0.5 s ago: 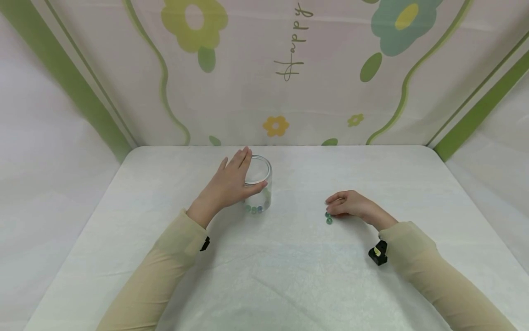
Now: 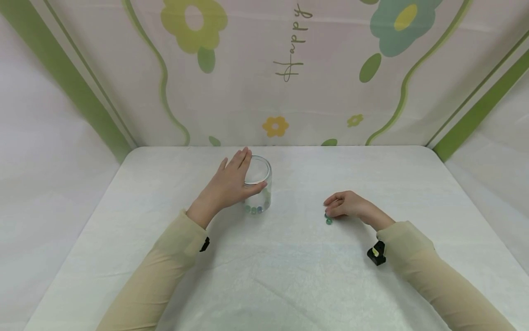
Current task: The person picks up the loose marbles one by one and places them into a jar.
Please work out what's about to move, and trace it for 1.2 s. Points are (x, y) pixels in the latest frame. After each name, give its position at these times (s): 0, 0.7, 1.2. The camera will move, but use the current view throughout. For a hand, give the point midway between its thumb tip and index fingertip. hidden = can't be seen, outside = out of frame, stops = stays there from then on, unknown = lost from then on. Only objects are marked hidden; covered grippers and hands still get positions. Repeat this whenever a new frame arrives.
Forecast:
green glass marble: (326, 214) (326, 214) (321, 200)
right hand: (326, 211) (324, 210) (322, 195)

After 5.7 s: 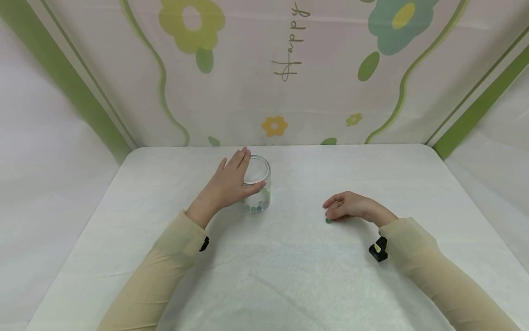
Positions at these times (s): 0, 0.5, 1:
green glass marble: (328, 220) (327, 219) (317, 188)
right hand: (326, 213) (325, 216) (319, 183)

